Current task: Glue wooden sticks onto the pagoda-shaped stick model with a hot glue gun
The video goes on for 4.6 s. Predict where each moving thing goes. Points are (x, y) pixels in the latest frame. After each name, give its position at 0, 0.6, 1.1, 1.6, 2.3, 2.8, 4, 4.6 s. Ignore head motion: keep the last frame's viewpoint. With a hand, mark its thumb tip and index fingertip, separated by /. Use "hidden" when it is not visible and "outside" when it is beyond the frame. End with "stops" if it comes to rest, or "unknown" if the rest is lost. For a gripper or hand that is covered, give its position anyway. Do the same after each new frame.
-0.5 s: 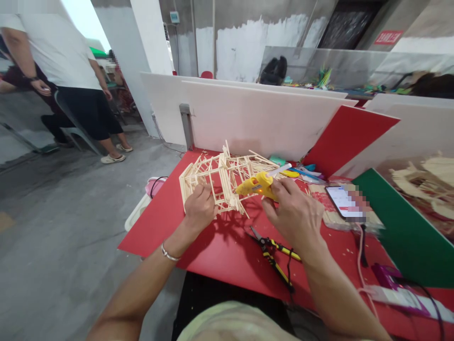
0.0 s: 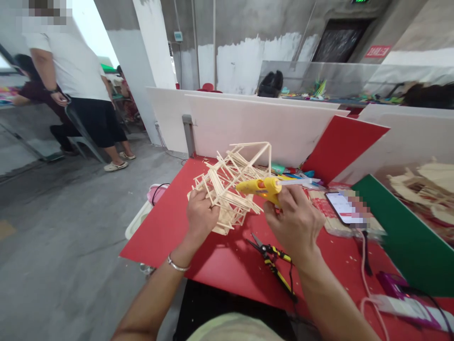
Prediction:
pagoda-shaped wooden stick model: (228, 187) (235, 180) hidden hidden (229, 180) (215, 186) (227, 186) (228, 185)
yellow hot glue gun: (262, 188) (254, 184) (245, 185) (242, 186) (241, 187) (255, 197) (262, 205) (262, 207)
left hand: (213, 201)/(219, 201) (223, 202)/(228, 206) unknown
right hand: (271, 198)/(273, 189) (258, 196)/(266, 183) (253, 195)/(257, 182) (250, 195)/(253, 183) (243, 197)/(251, 188) (255, 205)/(262, 202) (259, 214)/(271, 225) (260, 216)/(268, 223)

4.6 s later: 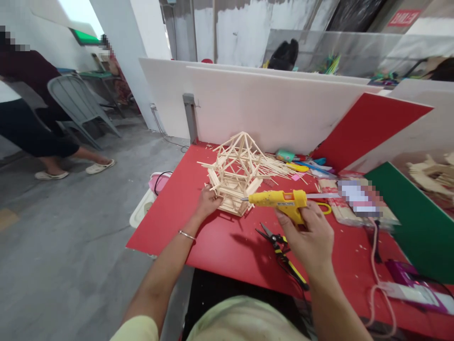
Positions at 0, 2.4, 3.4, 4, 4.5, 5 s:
pagoda-shaped wooden stick model: (236, 174) (234, 181) (230, 173) (224, 177) (240, 178) (241, 179)
yellow hot glue gun: (282, 201) (280, 204) (264, 193) (279, 198) (304, 214) (314, 213)
left hand: (222, 195)/(221, 200) (226, 211)/(224, 219) (229, 202)/(230, 213) (227, 206)/(228, 209) (250, 227)/(250, 215) (211, 191)/(210, 186)
right hand: (281, 212)/(290, 219) (287, 213)/(292, 208) (271, 202)/(275, 194) (277, 209)/(280, 206) (296, 233)/(297, 222) (305, 230)/(307, 218)

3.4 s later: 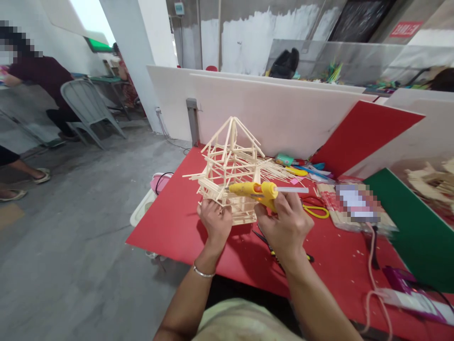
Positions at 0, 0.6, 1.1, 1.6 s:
pagoda-shaped wooden stick model: (228, 173) (222, 178) (238, 180) (239, 180)
yellow hot glue gun: (258, 192) (272, 198) (297, 214) (307, 214)
left hand: (226, 201)/(226, 212) (224, 205)/(225, 209) (246, 227)/(246, 215) (209, 191)/(209, 187)
right hand: (264, 200)/(268, 193) (270, 208)/(274, 205) (289, 232)/(290, 222) (297, 229)/(300, 219)

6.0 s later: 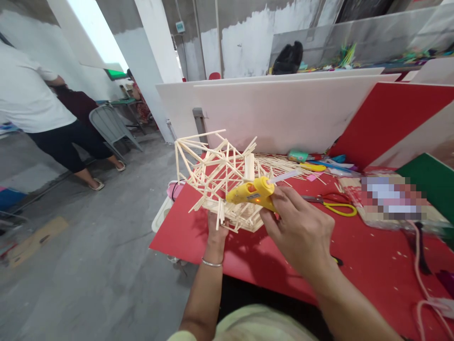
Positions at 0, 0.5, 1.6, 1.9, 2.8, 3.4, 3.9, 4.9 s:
pagoda-shaped wooden stick model: (223, 181) hidden (233, 182) (234, 183) (237, 183) (238, 182) (239, 182) (242, 181)
yellow hot glue gun: (255, 192) (276, 189) (278, 186) (280, 190) (290, 190) (290, 192) (293, 191) (300, 193)
right hand: (268, 202)/(266, 189) (290, 200)/(288, 189) (290, 196)/(293, 180) (294, 198)/(293, 182) (298, 201)/(303, 195) (298, 203)/(305, 199) (298, 203)/(307, 200) (303, 204)/(314, 205)

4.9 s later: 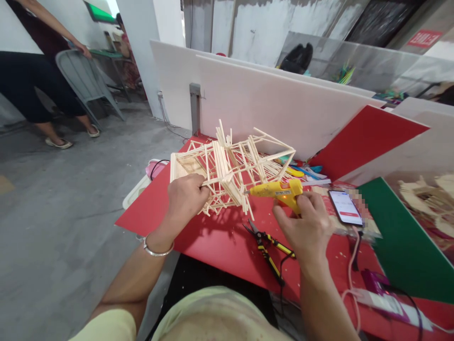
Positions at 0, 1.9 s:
pagoda-shaped wooden stick model: (228, 170) (219, 168)
yellow hot glue gun: (281, 191) (293, 205)
left hand: (201, 185)/(201, 193) (216, 201)/(219, 205)
right hand: (281, 202)/(290, 204) (280, 209)/(294, 223)

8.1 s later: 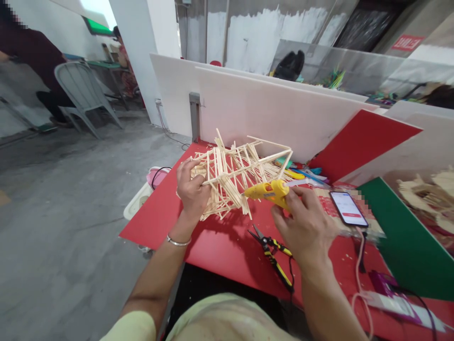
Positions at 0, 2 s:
yellow hot glue gun: (270, 191) (259, 162)
right hand: (282, 201)/(283, 190) (272, 177)/(272, 156)

